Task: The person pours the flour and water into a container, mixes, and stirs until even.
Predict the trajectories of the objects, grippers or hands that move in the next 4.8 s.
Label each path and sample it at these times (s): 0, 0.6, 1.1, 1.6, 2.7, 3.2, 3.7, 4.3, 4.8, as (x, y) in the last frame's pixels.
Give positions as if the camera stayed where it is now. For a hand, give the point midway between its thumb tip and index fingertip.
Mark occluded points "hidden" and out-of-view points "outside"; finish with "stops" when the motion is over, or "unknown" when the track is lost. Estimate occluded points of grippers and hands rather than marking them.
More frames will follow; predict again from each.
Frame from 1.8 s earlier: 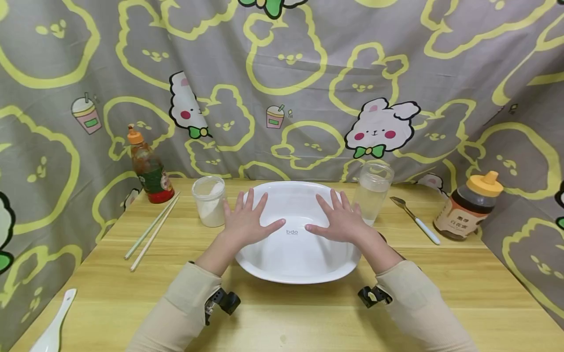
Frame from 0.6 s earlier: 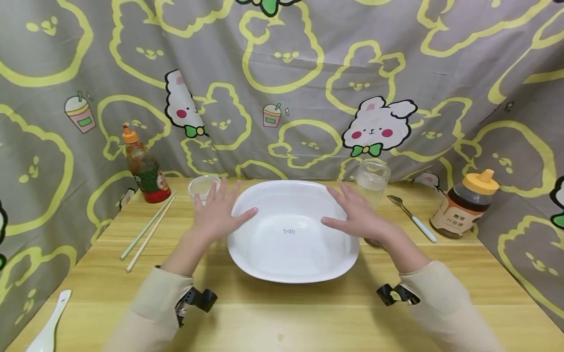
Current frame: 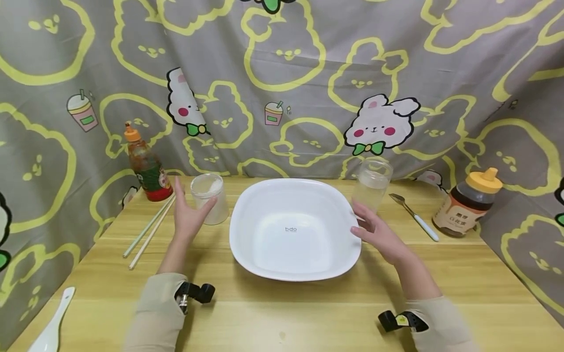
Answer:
clear jar of white flour: (210, 198) (209, 198) (209, 198) (214, 198) (237, 171) (254, 173) (262, 179) (264, 181) (267, 182)
left hand: (193, 186) (201, 194) (207, 196) (211, 196) (232, 170) (251, 173) (263, 179) (267, 182) (270, 185)

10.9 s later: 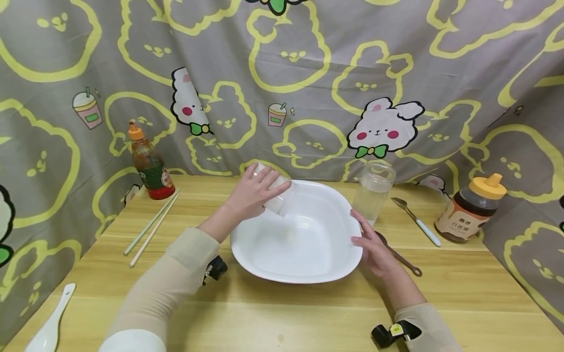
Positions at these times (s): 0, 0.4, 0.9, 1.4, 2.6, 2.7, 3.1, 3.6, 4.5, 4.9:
clear jar of white flour: (271, 190) (273, 189) (276, 192) (277, 195) (278, 197) (277, 197) (271, 182) (225, 175) (211, 198) (211, 200)
left hand: (278, 193) (281, 195) (282, 197) (283, 200) (282, 203) (282, 202) (267, 184) (221, 169) (209, 193) (209, 197)

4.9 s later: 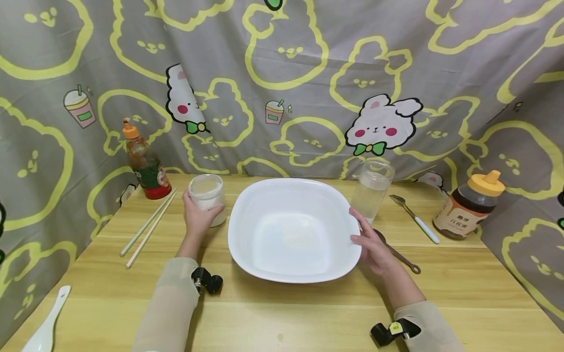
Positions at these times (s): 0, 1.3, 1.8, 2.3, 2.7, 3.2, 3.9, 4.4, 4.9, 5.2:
left hand: (206, 197) (216, 193) (230, 213) (236, 216) stops
right hand: (352, 223) (353, 223) (353, 223) (353, 223) (357, 220) (389, 204) (374, 189) (372, 186) (377, 183) (382, 180)

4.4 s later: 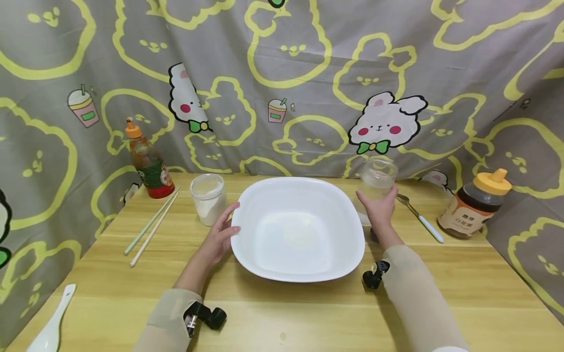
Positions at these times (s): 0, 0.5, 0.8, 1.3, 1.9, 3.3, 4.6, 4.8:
tall clear water jar: (375, 191) (378, 190) (381, 188) (385, 194) (383, 209) (374, 213) (368, 206) (366, 205)
right hand: (376, 185) (381, 182) (385, 179) (387, 183) (380, 200) (373, 208) (368, 202) (366, 201)

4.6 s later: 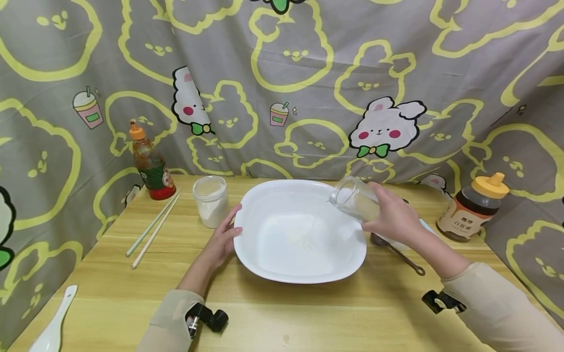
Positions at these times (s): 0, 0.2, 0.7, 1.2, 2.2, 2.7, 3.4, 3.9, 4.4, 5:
tall clear water jar: (369, 207) (368, 206) (363, 201) stops
right hand: (369, 204) (367, 203) (362, 200) (359, 198) (355, 200) (356, 199) stops

